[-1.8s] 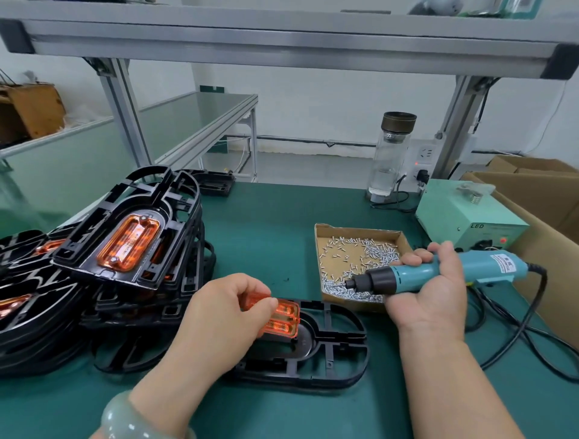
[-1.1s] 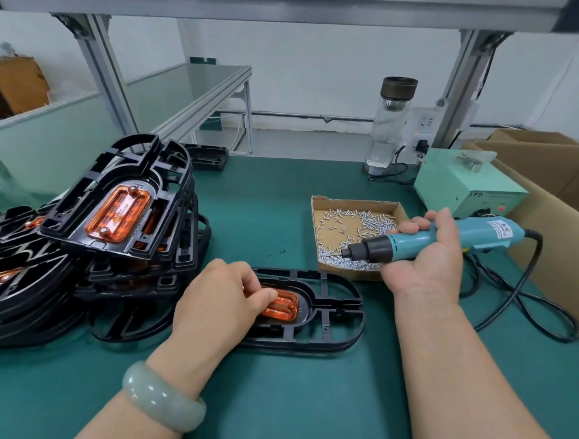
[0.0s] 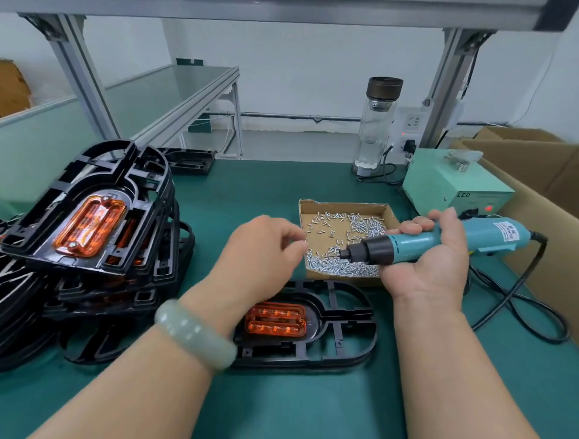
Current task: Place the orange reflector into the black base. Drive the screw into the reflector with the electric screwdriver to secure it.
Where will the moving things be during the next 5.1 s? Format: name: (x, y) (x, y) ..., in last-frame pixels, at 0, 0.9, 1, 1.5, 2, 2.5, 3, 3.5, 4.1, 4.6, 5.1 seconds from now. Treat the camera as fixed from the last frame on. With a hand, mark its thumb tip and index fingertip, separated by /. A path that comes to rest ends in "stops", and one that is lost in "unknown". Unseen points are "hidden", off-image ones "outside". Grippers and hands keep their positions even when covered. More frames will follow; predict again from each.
teal electric screwdriver: (436, 243) (424, 244) (424, 244) (413, 245) (413, 246) (402, 245) (402, 243) (418, 239) (423, 219) (421, 221) (417, 214)
small silver screw: hidden hidden hidden hidden hidden (293, 274) (296, 275) (303, 279) (310, 305) (306, 304) (311, 310)
left hand: (304, 240)/(307, 241) (297, 195)/(310, 192) (288, 205)/(301, 209) (256, 254)/(259, 252) (272, 265)/(276, 262) (286, 271)/(292, 278) (287, 270)/(289, 281) (277, 301)/(280, 300) (281, 323)/(295, 290) (273, 320)/(285, 311) (284, 312)/(297, 304)
right hand: (438, 204)/(433, 216) (421, 205)/(418, 214) (423, 206)/(420, 214) (414, 205)/(408, 215) (416, 207)/(410, 216) (406, 205)/(400, 214) (396, 204)/(395, 215) (414, 200)/(414, 211) (394, 195)/(397, 203) (390, 196)/(395, 205) (377, 197)/(383, 203)

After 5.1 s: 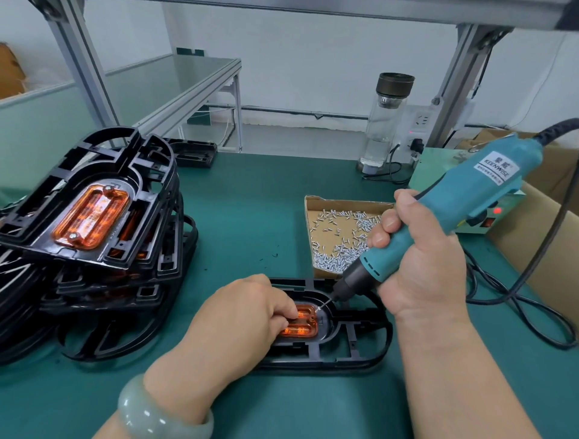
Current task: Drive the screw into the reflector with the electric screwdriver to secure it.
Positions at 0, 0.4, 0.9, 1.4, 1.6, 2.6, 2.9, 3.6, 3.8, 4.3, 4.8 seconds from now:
teal electric screwdriver: (436, 215) (434, 212) (401, 193) (401, 194) (398, 192) (401, 191) (383, 189) (394, 194) (408, 199) (448, 216) (449, 222)
small silver screw: (318, 310) (315, 314) (313, 317) (313, 319) stops
left hand: (290, 311)/(304, 303) (290, 310)/(303, 304) (293, 306)/(303, 298) (304, 309)/(308, 297) (302, 309)/(305, 299) (301, 305)/(303, 297) (301, 306)/(301, 300) (303, 306)/(304, 298) (303, 308)/(305, 300) (303, 311)/(306, 306) (303, 259)/(317, 244)
right hand: (394, 195)/(401, 202) (388, 197)/(395, 203) (340, 206)/(340, 197) (336, 214)/(336, 193) (340, 212)/(333, 190) (338, 217)/(333, 200) (316, 225)/(324, 218) (321, 222)/(334, 206) (344, 217)/(345, 203) (414, 194)/(413, 190) (421, 195)/(422, 197)

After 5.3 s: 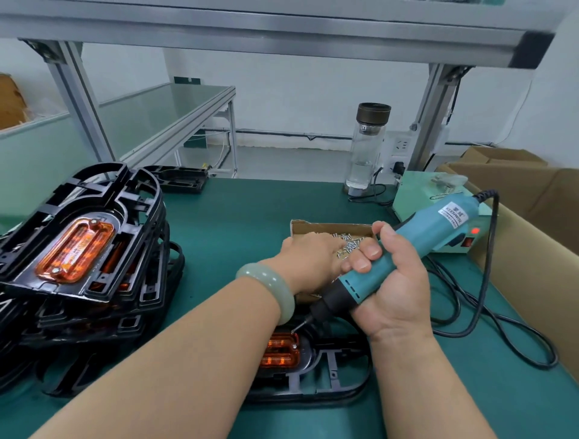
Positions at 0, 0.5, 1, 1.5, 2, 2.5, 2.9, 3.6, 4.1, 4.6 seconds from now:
teal electric screwdriver: (398, 256) (397, 255) (403, 256) (404, 255) (402, 260) (389, 268) (392, 272) stops
left hand: (344, 261)/(346, 261) (321, 269)/(327, 275) (330, 244)/(342, 242) (332, 243)/(340, 244) (276, 247)/(291, 237) (257, 287)/(254, 257) (264, 291)/(269, 274) (278, 293)/(283, 281) (275, 296)/(281, 282) (282, 307)/(283, 280)
right hand: (380, 228)/(377, 228) (381, 228)/(378, 228) (389, 229)/(386, 227) (387, 225)/(387, 227) (388, 226)/(390, 230) (389, 230)/(388, 237) (397, 233)/(393, 243) (393, 234)/(389, 244) stops

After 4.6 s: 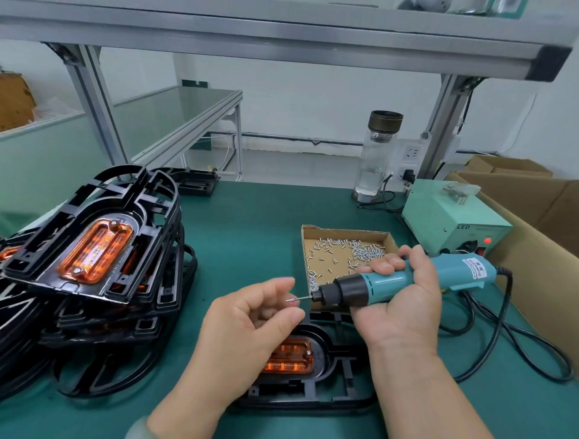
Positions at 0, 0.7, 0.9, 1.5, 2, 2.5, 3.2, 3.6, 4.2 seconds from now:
teal electric screwdriver: (405, 281) (410, 274) (404, 267) (389, 260) (386, 257) (344, 237) (360, 247) (359, 248) (363, 250)
orange reflector: (287, 357) (299, 360) (311, 363) stops
black plastic base: (308, 363) (324, 367) (337, 369) stops
small silver screw: (290, 300) (293, 322) (295, 343) (289, 357) (287, 359) stops
left hand: (299, 312)/(301, 286) (282, 366)/(284, 327) (297, 375)/(294, 335) (296, 373)/(293, 337) (296, 373)/(295, 338) (307, 376)/(308, 358) (308, 372)/(303, 335) stops
right hand: (407, 241)/(406, 253) (396, 234)/(400, 245) (381, 233)/(388, 245) (352, 240)/(360, 246) (344, 247)/(348, 247) (290, 256)/(289, 241) (298, 266)/(296, 243) (299, 269)/(300, 251) (313, 261)/(310, 244)

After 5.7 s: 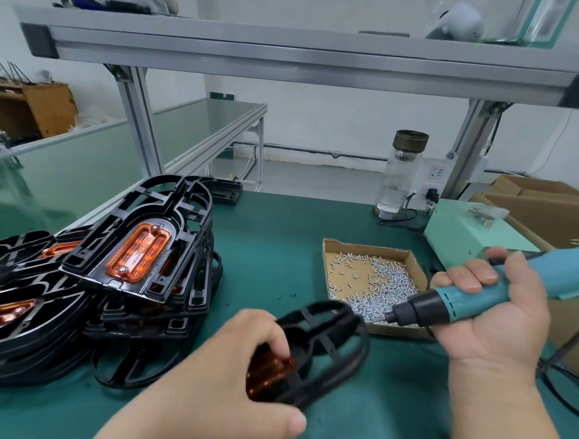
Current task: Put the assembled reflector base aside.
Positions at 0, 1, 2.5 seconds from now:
teal electric screwdriver: (498, 291) (450, 286) (486, 427)
black plastic base: (299, 362) (250, 291) (251, 293)
left hand: (301, 392)/(297, 331) (295, 275)/(273, 258) (284, 310)/(288, 290)
right hand: (505, 254)/(498, 260) (443, 253)/(435, 254) (465, 390)/(509, 347)

